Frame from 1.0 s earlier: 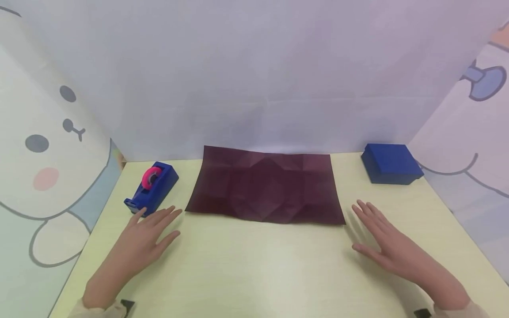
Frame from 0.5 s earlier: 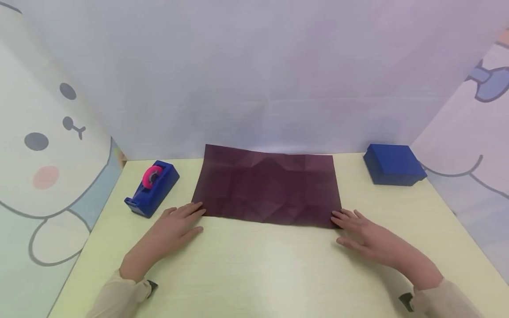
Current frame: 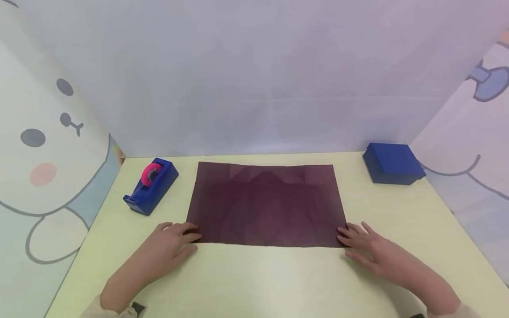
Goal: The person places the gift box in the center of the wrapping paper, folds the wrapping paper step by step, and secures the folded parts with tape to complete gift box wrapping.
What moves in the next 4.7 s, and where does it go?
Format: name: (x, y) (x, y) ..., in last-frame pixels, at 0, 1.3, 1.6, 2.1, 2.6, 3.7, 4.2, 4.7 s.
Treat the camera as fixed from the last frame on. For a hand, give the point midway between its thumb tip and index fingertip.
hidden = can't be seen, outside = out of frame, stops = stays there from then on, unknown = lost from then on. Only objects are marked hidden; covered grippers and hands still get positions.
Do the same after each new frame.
magenta wrapping paper: (266, 206) (264, 224) (263, 224) (265, 224) (265, 225) (265, 226) hidden hidden
left hand: (195, 246) (243, 247) (233, 246) stops
right hand: (344, 250) (306, 246) (311, 239) (235, 214) (227, 210) (309, 199) (360, 175) (406, 160)

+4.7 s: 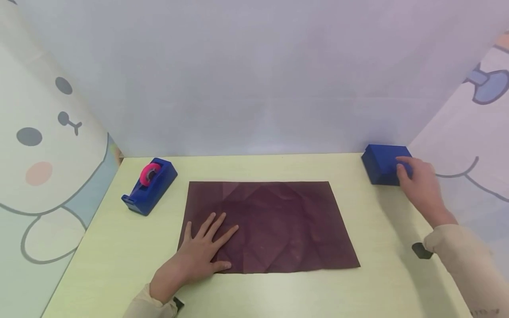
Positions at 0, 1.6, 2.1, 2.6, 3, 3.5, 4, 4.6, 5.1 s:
blue gift box: (389, 164) (386, 165) (376, 166) (346, 172) (324, 182) (292, 202) (274, 213) (267, 214) (268, 213)
right hand: (405, 161) (418, 168) (403, 171) (375, 171) (348, 176) (311, 187) (288, 195) (278, 194) (293, 197)

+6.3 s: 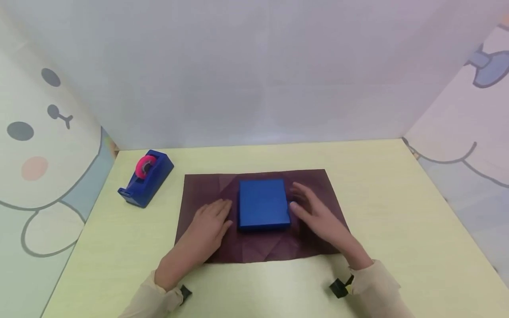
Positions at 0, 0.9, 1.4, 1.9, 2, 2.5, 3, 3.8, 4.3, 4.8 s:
magenta wrapping paper: (261, 216) (262, 218) (261, 217) (256, 217) (256, 217) (255, 217) (253, 217) stops
blue gift box: (263, 205) (264, 204) (264, 204) (265, 205) (265, 205) (264, 205) (264, 204) (245, 199) (245, 196) (244, 194)
left hand: (232, 216) (253, 223) (253, 222) (253, 222) (254, 222) (254, 222) (254, 222) (252, 214) (254, 221) (254, 221)
right hand: (295, 195) (341, 200) (328, 192) (299, 187) (295, 188) (289, 187) (294, 211) (271, 210) (280, 204) (280, 181)

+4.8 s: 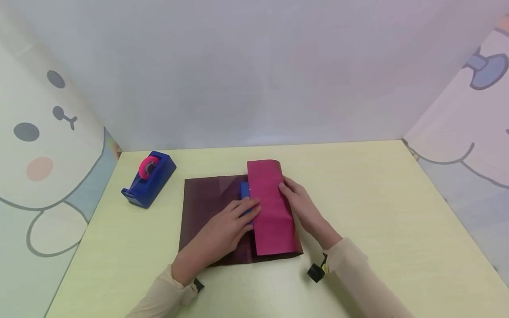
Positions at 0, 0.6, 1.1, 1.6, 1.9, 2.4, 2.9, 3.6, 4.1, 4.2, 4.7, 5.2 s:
blue gift box: (246, 194) (246, 194) (245, 194) (246, 194) (247, 194) (246, 194) (246, 194) (245, 195) (245, 197) (246, 198) (246, 199) (247, 209)
right hand: (281, 181) (285, 201) (296, 241) (300, 244) (301, 249) (293, 174) (281, 168) (286, 179) (278, 188) (278, 188) (281, 194) (280, 197)

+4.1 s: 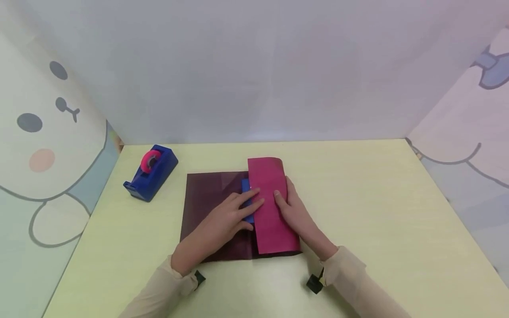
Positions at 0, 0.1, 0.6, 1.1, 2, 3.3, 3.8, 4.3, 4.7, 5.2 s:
blue gift box: (247, 193) (247, 194) (248, 195) (249, 205) (248, 201) (251, 202) (251, 201) (251, 197) (251, 196) (252, 203)
left hand: (258, 218) (258, 218) (257, 218) (252, 212) (240, 206) (242, 208) (250, 201) (257, 208) (257, 208) (249, 212)
right hand: (280, 185) (280, 184) (283, 191) (282, 193) (280, 193) (281, 193) (282, 193) (284, 177) (295, 169) (282, 189)

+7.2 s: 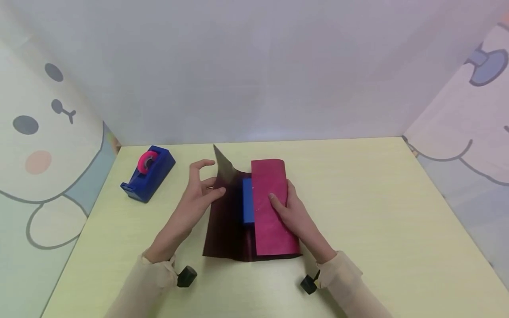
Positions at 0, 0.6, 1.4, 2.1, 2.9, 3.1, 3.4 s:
magenta wrapping paper: (256, 211) (266, 209) stops
left hand: (216, 175) (250, 175) (271, 185) (252, 256) (248, 262) (242, 251) (238, 233)

